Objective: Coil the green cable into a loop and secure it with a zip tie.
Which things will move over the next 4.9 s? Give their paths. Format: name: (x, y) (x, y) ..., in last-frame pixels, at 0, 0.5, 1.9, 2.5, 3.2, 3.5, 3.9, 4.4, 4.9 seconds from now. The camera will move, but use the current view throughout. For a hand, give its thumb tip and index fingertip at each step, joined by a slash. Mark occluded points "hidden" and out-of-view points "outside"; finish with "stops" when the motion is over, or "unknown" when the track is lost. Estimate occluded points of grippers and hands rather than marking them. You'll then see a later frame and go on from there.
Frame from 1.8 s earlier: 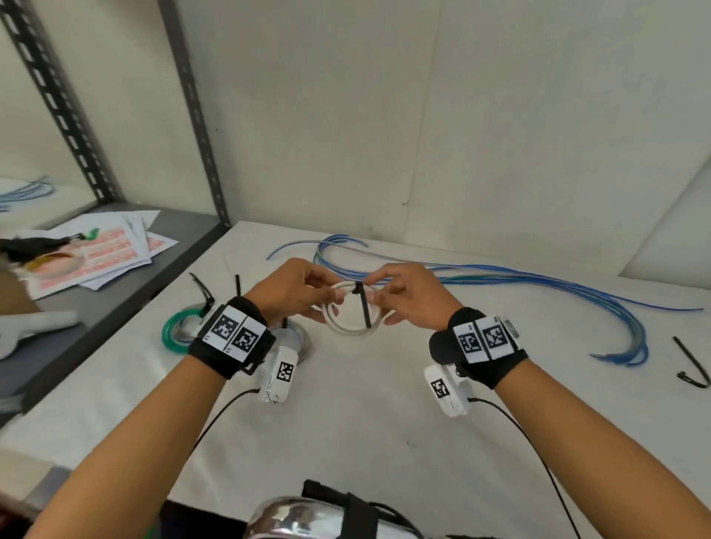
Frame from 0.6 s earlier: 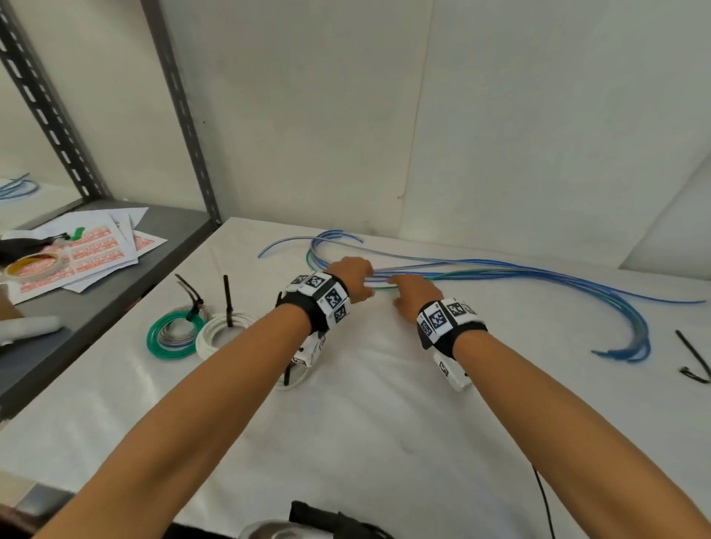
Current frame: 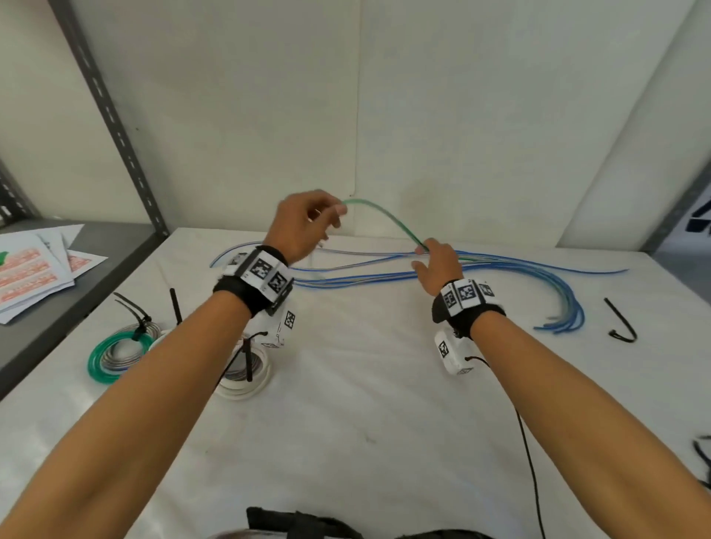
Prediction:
green cable: (391, 218) (459, 85) (425, 287) (412, 278) (409, 263) (403, 243) (407, 237) (410, 269) (385, 239)
left hand: (342, 210)/(341, 216) (343, 173)/(353, 184) (394, 252)/(401, 255) (397, 275)/(397, 268) (396, 273)/(394, 265) (380, 248)/(382, 250) (383, 242)/(390, 245) (392, 257)/(398, 266) (364, 232)/(371, 242)
right hand: (415, 260)/(414, 254) (471, 154)/(465, 152) (428, 248)/(425, 221) (415, 261)/(410, 256) (424, 254)/(422, 251) (429, 250)/(428, 248) (418, 258)/(420, 255) (405, 278)/(401, 274) (398, 264)/(399, 259)

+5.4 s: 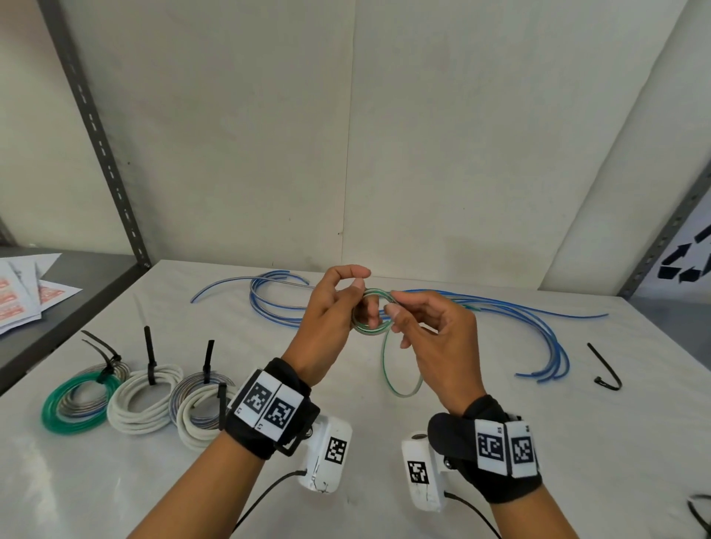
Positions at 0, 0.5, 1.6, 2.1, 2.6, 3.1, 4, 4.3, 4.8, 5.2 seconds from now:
green cable: (373, 312) (377, 317) (370, 344) (358, 302) (377, 341) (364, 307) (351, 296) (357, 296) (370, 316) (374, 344)
left hand: (357, 281)/(369, 276) (366, 277)/(378, 307) (374, 300)/(356, 332) (336, 268)/(335, 296) (373, 295)/(369, 337) (339, 275)/(345, 304) (331, 273)/(325, 292) (335, 278)/(332, 296) (354, 282)/(366, 309) (372, 308)/(361, 335)
right hand: (392, 308)/(392, 299) (391, 309)/(386, 292) (383, 331)/(378, 322) (376, 315)/(383, 307) (385, 323)/(377, 315) (392, 305)/(389, 306) (397, 301)/(396, 319) (380, 308)/(385, 310) (395, 313)/(398, 316) (391, 333)/(391, 334)

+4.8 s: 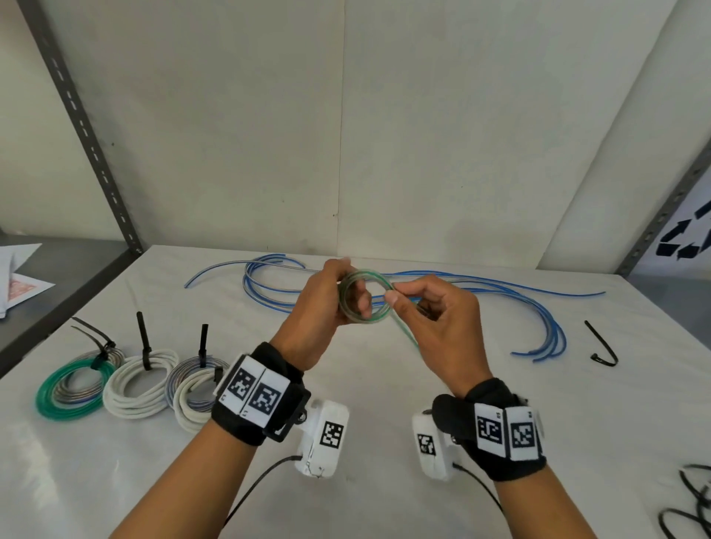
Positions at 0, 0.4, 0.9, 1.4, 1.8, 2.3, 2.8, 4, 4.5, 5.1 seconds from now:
green cable: (366, 297) (370, 324) (353, 278) (370, 288) (388, 287) (381, 286) (378, 283) (359, 286) (369, 335) (355, 285)
left hand: (349, 262)/(362, 289) (368, 288)/(357, 316) (327, 245)/(317, 274) (350, 247)/(343, 285) (369, 263)/(391, 282) (367, 270)/(385, 273) (361, 256)/(380, 276) (329, 251)/(337, 282) (374, 295)/(360, 329) (332, 249)/(332, 278)
right hand: (392, 293)/(395, 296) (388, 314)/(388, 314) (399, 293)/(380, 285) (398, 282)/(393, 260) (413, 282)/(414, 264) (413, 278)/(413, 264) (408, 283)/(406, 277) (377, 296)/(393, 301) (385, 325)/(395, 326) (379, 297)/(391, 304)

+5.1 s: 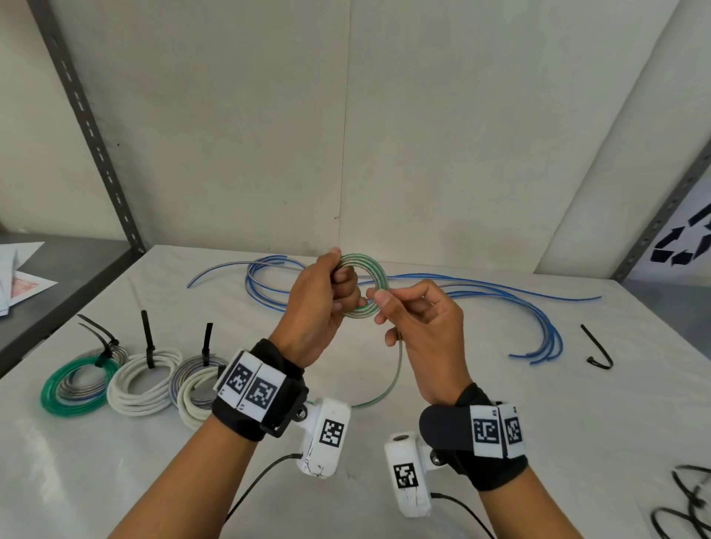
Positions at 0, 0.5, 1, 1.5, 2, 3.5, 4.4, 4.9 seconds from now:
green cable: (359, 286) (380, 307) (378, 290) (378, 320) (383, 279) (388, 278) (376, 311) (366, 287)
left hand: (337, 250)/(337, 278) (371, 287)/(376, 301) (366, 274)/(373, 276) (376, 306)/(376, 306) (368, 273)/(373, 281) (365, 272)/(372, 273) (370, 267)/(363, 306) (340, 247)/(343, 284)
right hand: (382, 297)/(394, 305) (403, 305)/(418, 309) (404, 290)/(407, 283) (399, 313)/(408, 312) (411, 288)/(416, 276) (411, 293)/(418, 284) (408, 294)/(401, 283) (397, 295)/(398, 278)

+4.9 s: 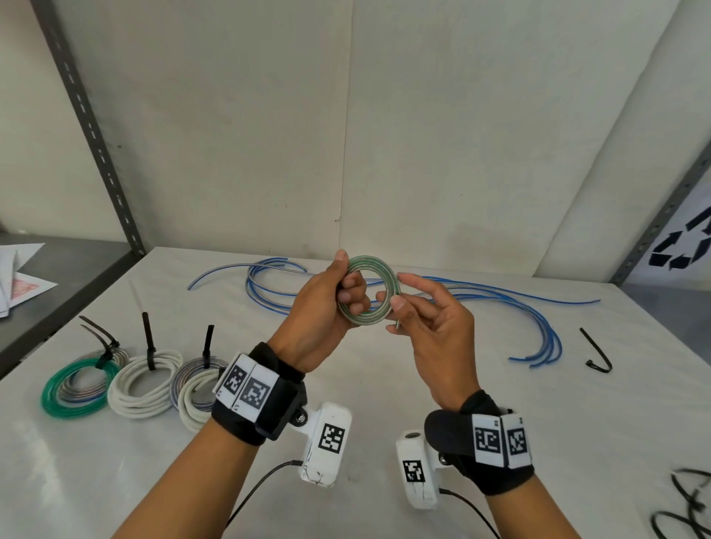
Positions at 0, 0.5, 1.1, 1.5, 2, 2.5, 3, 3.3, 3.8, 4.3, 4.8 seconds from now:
green cable: (368, 290) (379, 289) (380, 332) (380, 317) (370, 302) (374, 310) (375, 315) (390, 312) (385, 308) (396, 344) (503, 368)
left hand: (342, 250)/(345, 287) (353, 260)/(371, 291) (385, 291)/(377, 327) (375, 286)/(379, 315) (362, 272)/(371, 298) (371, 292)/(373, 292) (371, 300)/(371, 295) (381, 321)/(379, 298) (372, 311)/(371, 292) (404, 293)/(392, 338) (519, 335)/(502, 348)
right hand: (398, 299)/(399, 281) (406, 297)/(412, 287) (400, 310)/(395, 299) (407, 297)/(412, 296) (404, 299)/(404, 294) (397, 310)/(405, 299) (398, 316)/(405, 305) (413, 308)/(420, 299) (414, 313)/(417, 296) (417, 337)/(419, 324) (533, 352)/(534, 350)

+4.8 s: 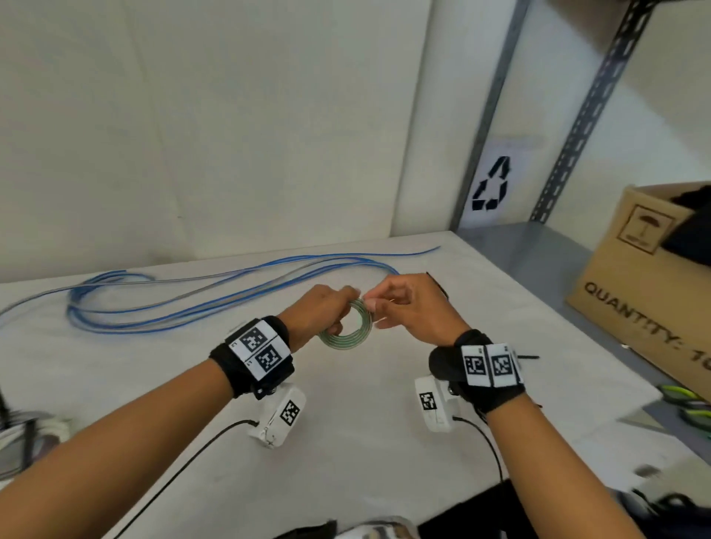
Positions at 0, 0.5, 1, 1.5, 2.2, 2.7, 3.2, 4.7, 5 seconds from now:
green cable: (344, 323) (351, 337) (299, 303) (213, 283) (227, 309) (218, 300) (219, 302) (236, 305) (236, 311)
black zip tie: (438, 284) (437, 290) (359, 221) (219, 271) (228, 275) (234, 277) (233, 286) (256, 293) (255, 303)
left hand: (355, 290)/(337, 306) (361, 304)/(344, 323) (302, 270)/(291, 288) (203, 243)/(202, 272) (240, 272)/(241, 288) (217, 256)/(220, 275) (227, 260)/(232, 275) (247, 273)/(247, 289) (252, 276)/(250, 294)
right hand: (367, 302)/(367, 300) (445, 296)/(448, 296) (361, 240)/(363, 240) (218, 276)/(216, 282) (243, 308)/(243, 307) (239, 275)/(227, 293) (239, 281)/(227, 307) (259, 272)/(257, 265) (267, 274)/(264, 271)

